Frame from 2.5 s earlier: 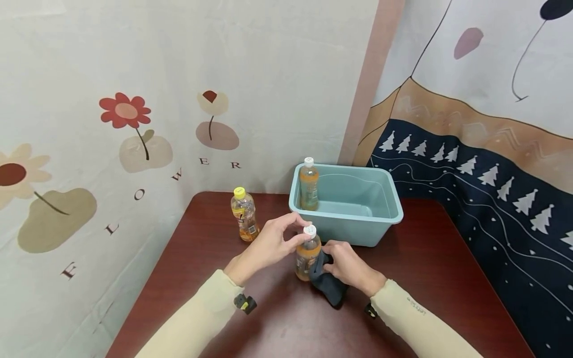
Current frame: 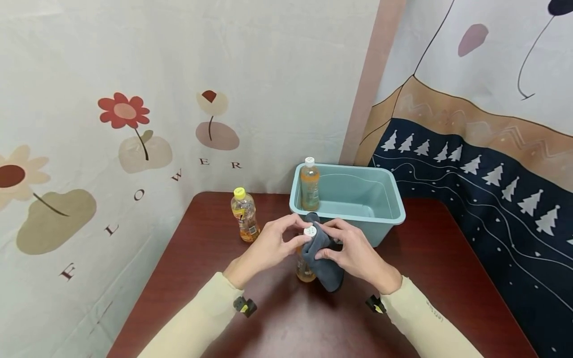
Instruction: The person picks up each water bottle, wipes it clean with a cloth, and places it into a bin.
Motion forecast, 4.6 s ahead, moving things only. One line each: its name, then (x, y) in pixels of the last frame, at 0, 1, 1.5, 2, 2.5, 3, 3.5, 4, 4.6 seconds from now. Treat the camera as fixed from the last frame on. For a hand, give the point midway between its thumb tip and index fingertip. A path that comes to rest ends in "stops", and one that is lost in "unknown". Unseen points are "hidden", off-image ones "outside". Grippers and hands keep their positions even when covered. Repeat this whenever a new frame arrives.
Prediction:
dark gray cloth: (324, 264) (326, 287) (326, 289) (327, 288) (328, 274) (327, 263) (324, 265) (325, 265) (332, 256)
right hand: (307, 243) (311, 264) (311, 269) (311, 264) (313, 249) (308, 239) (307, 243) (309, 244) (319, 236)

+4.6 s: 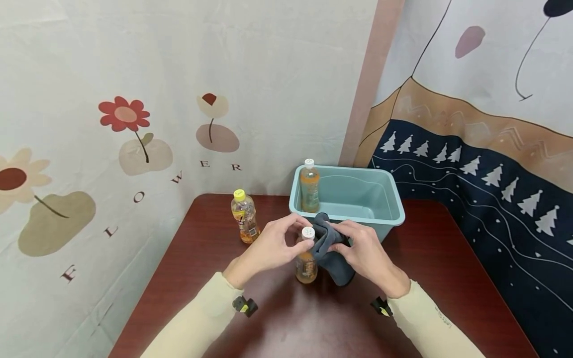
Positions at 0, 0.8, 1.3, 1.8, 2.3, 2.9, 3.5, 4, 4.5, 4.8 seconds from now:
dark gray cloth: (331, 258) (325, 257) (325, 262) (328, 279) (329, 288) (330, 278) (329, 263) (328, 264) (330, 271) (331, 280)
right hand: (318, 237) (312, 236) (308, 242) (309, 261) (312, 270) (311, 258) (309, 242) (308, 243) (312, 249) (311, 260)

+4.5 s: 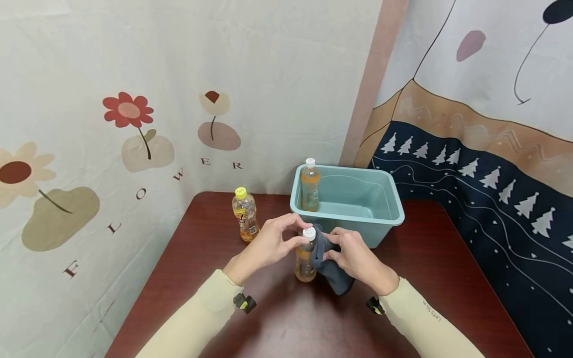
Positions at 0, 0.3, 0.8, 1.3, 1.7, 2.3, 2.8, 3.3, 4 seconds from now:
dark gray cloth: (330, 268) (330, 278) (329, 288) (330, 288) (331, 278) (331, 266) (329, 263) (330, 267) (329, 283)
right hand: (312, 247) (311, 258) (311, 267) (311, 266) (312, 258) (310, 243) (309, 242) (312, 246) (313, 262)

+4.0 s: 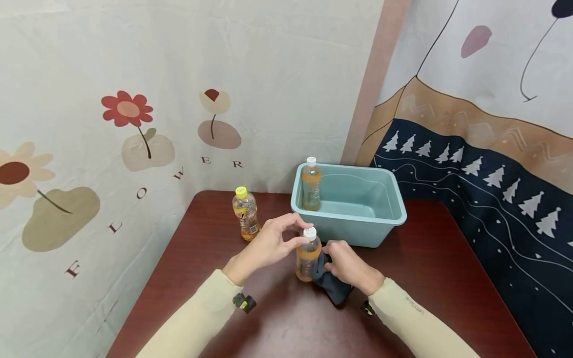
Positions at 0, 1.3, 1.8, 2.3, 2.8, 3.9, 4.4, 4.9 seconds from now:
dark gray cloth: (330, 282) (332, 270) (329, 262) (329, 261) (333, 261) (331, 258) (331, 265) (331, 282)
right hand: (314, 262) (313, 247) (307, 240) (308, 241) (315, 240) (310, 237) (313, 246) (312, 266)

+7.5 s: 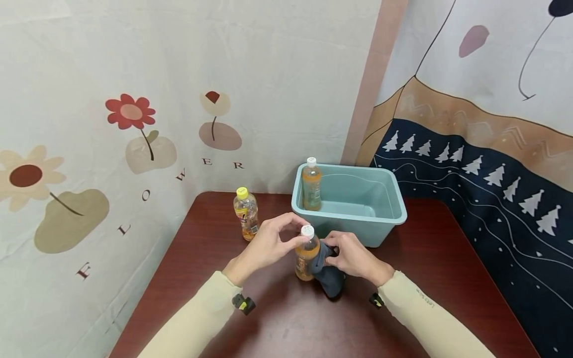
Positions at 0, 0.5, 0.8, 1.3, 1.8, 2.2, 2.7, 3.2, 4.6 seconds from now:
dark gray cloth: (328, 274) (331, 283) (331, 283) (330, 266) (328, 259) (328, 263) (326, 276) (330, 285) (328, 258)
right hand: (311, 254) (311, 263) (310, 261) (312, 242) (305, 238) (307, 242) (310, 255) (310, 264) (306, 235)

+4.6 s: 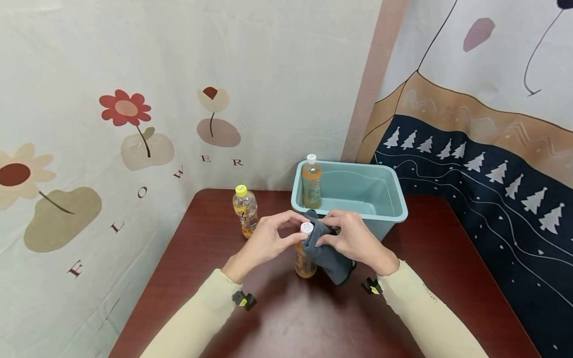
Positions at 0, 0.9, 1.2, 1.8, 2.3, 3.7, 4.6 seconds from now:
dark gray cloth: (329, 258) (337, 255) (337, 255) (329, 253) (328, 259) (331, 281) (328, 257)
right hand: (307, 234) (322, 235) (324, 234) (310, 232) (311, 239) (317, 261) (308, 234)

